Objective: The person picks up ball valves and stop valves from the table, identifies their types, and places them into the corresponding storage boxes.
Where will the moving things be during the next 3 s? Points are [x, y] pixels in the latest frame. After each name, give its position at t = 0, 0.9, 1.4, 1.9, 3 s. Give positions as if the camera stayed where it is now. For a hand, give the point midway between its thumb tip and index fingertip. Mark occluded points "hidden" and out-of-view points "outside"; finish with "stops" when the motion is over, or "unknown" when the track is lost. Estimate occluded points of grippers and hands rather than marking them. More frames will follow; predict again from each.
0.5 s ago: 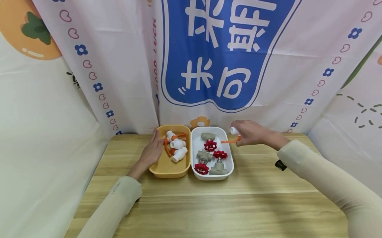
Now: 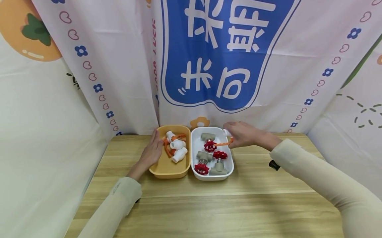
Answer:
white ball valve with orange handle: [228, 136] [213, 140] [203, 143] [196, 148] [178, 150]
right hand: [220, 140] [207, 145] [196, 146] [190, 149] [174, 156]

